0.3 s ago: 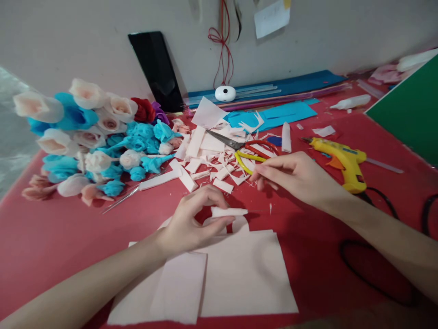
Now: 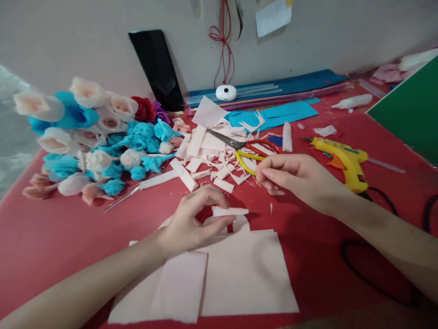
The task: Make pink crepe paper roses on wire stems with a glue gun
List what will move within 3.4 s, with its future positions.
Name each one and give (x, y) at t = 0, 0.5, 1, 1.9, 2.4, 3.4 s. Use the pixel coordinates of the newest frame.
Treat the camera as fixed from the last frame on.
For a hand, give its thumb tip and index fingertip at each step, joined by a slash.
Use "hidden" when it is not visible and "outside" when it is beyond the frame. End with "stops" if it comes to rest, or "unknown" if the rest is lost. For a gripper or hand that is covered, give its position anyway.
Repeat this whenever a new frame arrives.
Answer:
right hand: (261, 173)/(260, 184) (272, 187)/(262, 188) (262, 190)/(262, 189) (263, 165)/(253, 173) (259, 184)/(253, 182) (259, 189)/(249, 195)

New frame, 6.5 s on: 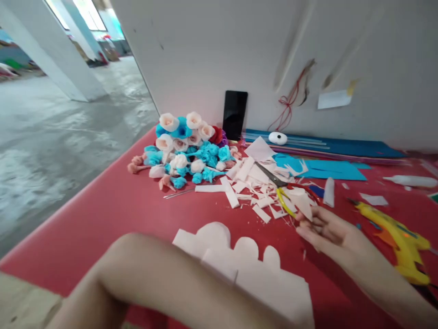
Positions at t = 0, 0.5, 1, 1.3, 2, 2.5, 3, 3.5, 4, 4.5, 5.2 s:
pink crepe paper rosebud on wire stem: (302, 203) (303, 200) (315, 195) (331, 194) (342, 194) (302, 197) (293, 202) (298, 207) (301, 208) (299, 208) (318, 238)
right hand: (295, 224)/(296, 216) (302, 225)/(299, 218) (305, 220)/(310, 217) (310, 224)/(325, 221) (329, 218)/(334, 224) (319, 225)/(304, 217) (313, 228)/(297, 225) (318, 225)/(312, 244) (315, 228)/(313, 242) (311, 228)/(305, 236) (312, 225)/(303, 216)

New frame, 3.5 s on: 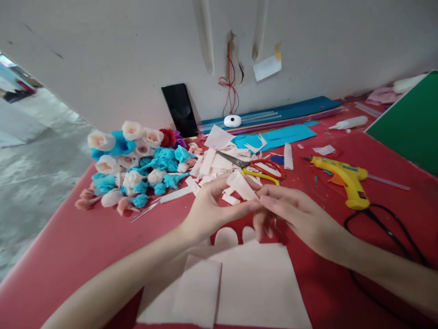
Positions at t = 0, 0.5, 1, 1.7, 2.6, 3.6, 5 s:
pink crepe paper rosebud on wire stem: (242, 186) (243, 185) (243, 185) (263, 209) (217, 162) (275, 136) (255, 163)
left hand: (259, 205)/(259, 199) (255, 198)/(261, 190) (253, 194)/(261, 198) (256, 216)/(270, 196) (237, 180)/(240, 179) (234, 172)/(239, 165) (253, 205)/(248, 214)
right hand: (259, 196)/(260, 216) (257, 201)/(261, 214) (256, 201)/(256, 210) (263, 197)/(251, 191) (255, 196)/(246, 198) (261, 185)/(241, 192) (258, 204)/(273, 229)

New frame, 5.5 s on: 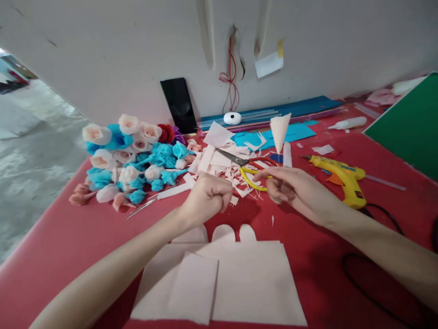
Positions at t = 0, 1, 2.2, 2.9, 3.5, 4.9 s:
pink crepe paper rosebud on wire stem: (279, 131) (352, 109) (272, 219) (189, 159) (196, 216) (200, 217)
left hand: (226, 192)/(234, 210) (241, 153)/(256, 173) (269, 212)/(279, 201) (204, 173)/(206, 185) (199, 227)/(204, 239) (202, 230)/(208, 236)
right hand: (269, 168)/(257, 180) (298, 145)/(280, 170) (262, 204)/(258, 219) (240, 223)/(233, 223) (227, 223)/(224, 225) (251, 240)/(252, 247)

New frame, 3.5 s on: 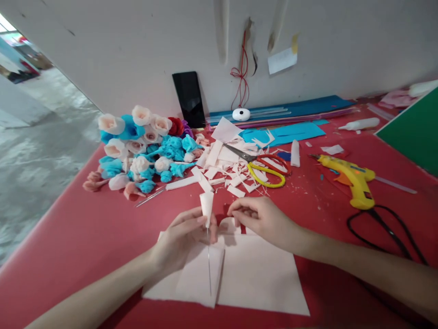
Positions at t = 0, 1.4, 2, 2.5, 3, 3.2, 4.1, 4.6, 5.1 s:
right hand: (235, 216)/(230, 218) (257, 233)/(258, 240) (259, 232)/(249, 208) (235, 225)/(229, 221) (230, 219)/(231, 222) (230, 221)/(234, 225) (235, 223)/(230, 227) (235, 220)/(237, 224) (235, 210)/(244, 213)

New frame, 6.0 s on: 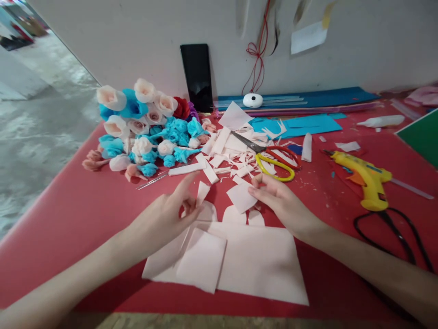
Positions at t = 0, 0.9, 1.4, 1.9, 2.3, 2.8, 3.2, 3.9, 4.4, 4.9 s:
pink crepe paper rosebud on wire stem: (202, 193) (217, 203) (217, 203) (217, 203) (217, 203) (217, 203) (217, 203) (217, 203) (217, 203) hidden
pink crepe paper petal: (242, 196) (244, 207) (254, 193) (253, 189) (259, 200) (260, 196) (262, 205) (259, 208) (254, 197) (257, 200)
left hand: (204, 207)/(205, 176) (232, 204)/(234, 205) (252, 202)/(259, 200) (253, 188)/(248, 202) (247, 195)/(252, 199) (252, 204)/(252, 221) (259, 212)/(254, 234) (269, 220)/(251, 233) (245, 195)/(236, 214) (253, 189)/(251, 169)
right hand: (249, 187)/(258, 190) (255, 213)/(254, 196) (276, 193)/(272, 194) (277, 198)/(272, 203) (268, 203)/(261, 206) (264, 212)/(266, 217) (265, 234)/(272, 230) (261, 231)/(265, 230) (269, 208)/(267, 215) (274, 211)/(284, 217)

